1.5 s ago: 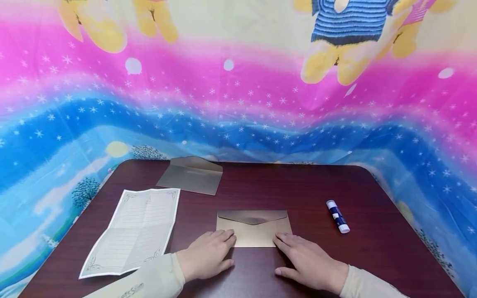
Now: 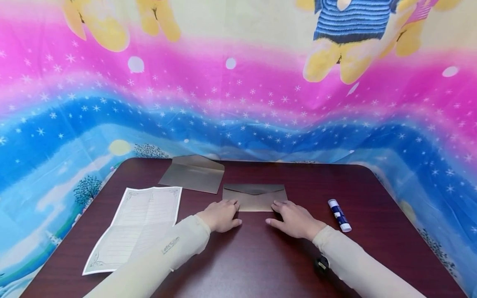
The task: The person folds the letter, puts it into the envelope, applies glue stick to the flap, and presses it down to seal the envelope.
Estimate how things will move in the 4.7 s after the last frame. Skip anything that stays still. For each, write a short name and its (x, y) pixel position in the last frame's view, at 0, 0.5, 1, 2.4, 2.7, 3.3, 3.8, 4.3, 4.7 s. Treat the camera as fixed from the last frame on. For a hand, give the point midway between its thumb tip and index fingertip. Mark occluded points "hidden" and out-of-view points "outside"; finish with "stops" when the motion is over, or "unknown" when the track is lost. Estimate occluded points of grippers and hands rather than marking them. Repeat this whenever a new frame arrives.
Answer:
gold envelope with closed flap: (255, 198) (254, 192) (255, 187) (257, 182) stops
left hand: (243, 213) (243, 207) (244, 200) (247, 193) (248, 193) (237, 183) (214, 183) (176, 185) (141, 194)
right hand: (272, 214) (271, 207) (271, 201) (273, 194) (272, 194) (268, 200) (262, 212) (255, 220) (245, 226)

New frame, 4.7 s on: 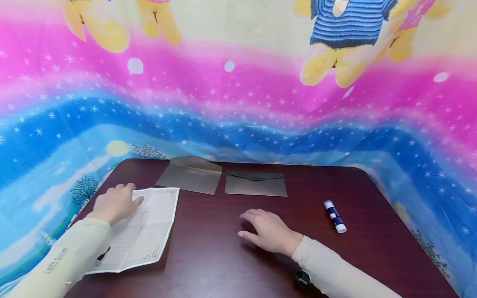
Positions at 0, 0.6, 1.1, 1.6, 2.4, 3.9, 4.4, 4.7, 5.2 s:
white letter paper: (137, 227) (134, 227) (140, 230) (155, 221) (208, 215) (247, 214) (246, 212) (245, 210) (246, 225)
left hand: (139, 194) (122, 213) (128, 215) (143, 206) (191, 199) (221, 208) (218, 210) stops

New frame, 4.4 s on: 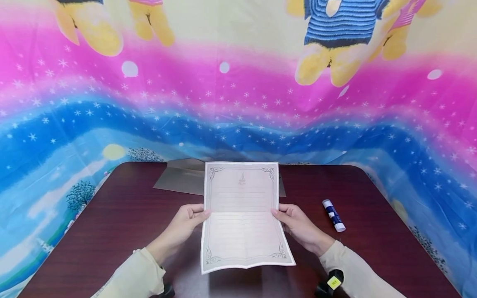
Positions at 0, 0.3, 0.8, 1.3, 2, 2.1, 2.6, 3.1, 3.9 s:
white letter paper: (242, 214) (242, 213) (244, 228) (245, 230) (243, 237) (245, 235) (249, 247) (242, 218) (246, 213)
left hand: (216, 212) (214, 211) (214, 214) (213, 213) (215, 218) (218, 221) (241, 238) (229, 215) (229, 211)
right hand: (269, 211) (270, 209) (274, 211) (270, 211) (269, 213) (268, 210) (254, 206) (266, 203) (264, 213)

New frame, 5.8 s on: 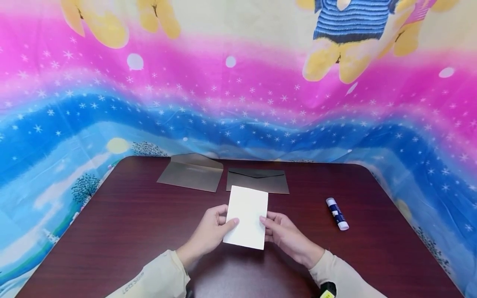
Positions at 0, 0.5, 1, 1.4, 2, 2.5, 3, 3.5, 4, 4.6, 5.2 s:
white letter paper: (247, 217) (258, 213) (259, 211) (258, 212) (258, 213) (258, 213) (262, 213) (265, 213) (268, 216) (263, 227) (260, 225)
gold envelope with open flap: (192, 174) (192, 174) (192, 174) (192, 174) (192, 174) (190, 182) (188, 177) (188, 190) (206, 206) (234, 235) (233, 231)
left hand: (242, 220) (221, 199) (187, 178) (173, 173) (169, 182) (163, 181) (166, 174) (169, 175) (195, 191) (228, 219) (227, 215)
right hand: (258, 217) (267, 216) (268, 214) (267, 214) (266, 215) (266, 215) (270, 215) (273, 217) (276, 219) (271, 229) (268, 227)

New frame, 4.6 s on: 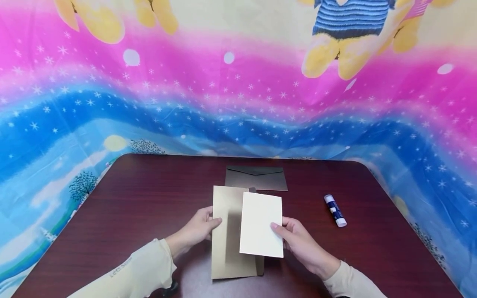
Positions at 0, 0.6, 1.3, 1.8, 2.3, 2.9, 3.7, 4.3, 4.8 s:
gold envelope with open flap: (233, 233) (232, 230) (228, 224) (230, 225) (237, 227) (245, 229) (248, 231) (246, 226) (240, 216)
left hand: (226, 217) (225, 213) (215, 207) (218, 208) (223, 209) (229, 212) (241, 220) (238, 227) (230, 219)
right hand: (270, 226) (266, 224) (268, 224) (267, 225) (263, 225) (255, 229) (250, 231) (256, 223) (269, 212)

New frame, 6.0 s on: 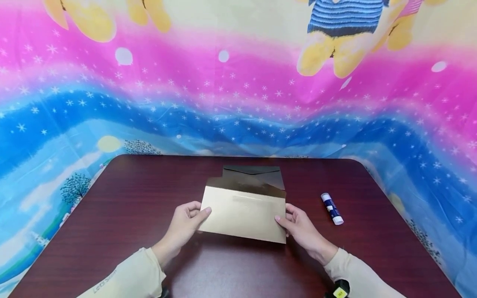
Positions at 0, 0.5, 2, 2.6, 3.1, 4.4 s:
gold envelope with open flap: (244, 212) (244, 217) (245, 224) stops
left hand: (211, 213) (210, 223) (211, 229) (211, 229) (218, 222) (252, 231)
right hand: (278, 212) (278, 218) (281, 226) (282, 225) (286, 215) (332, 206)

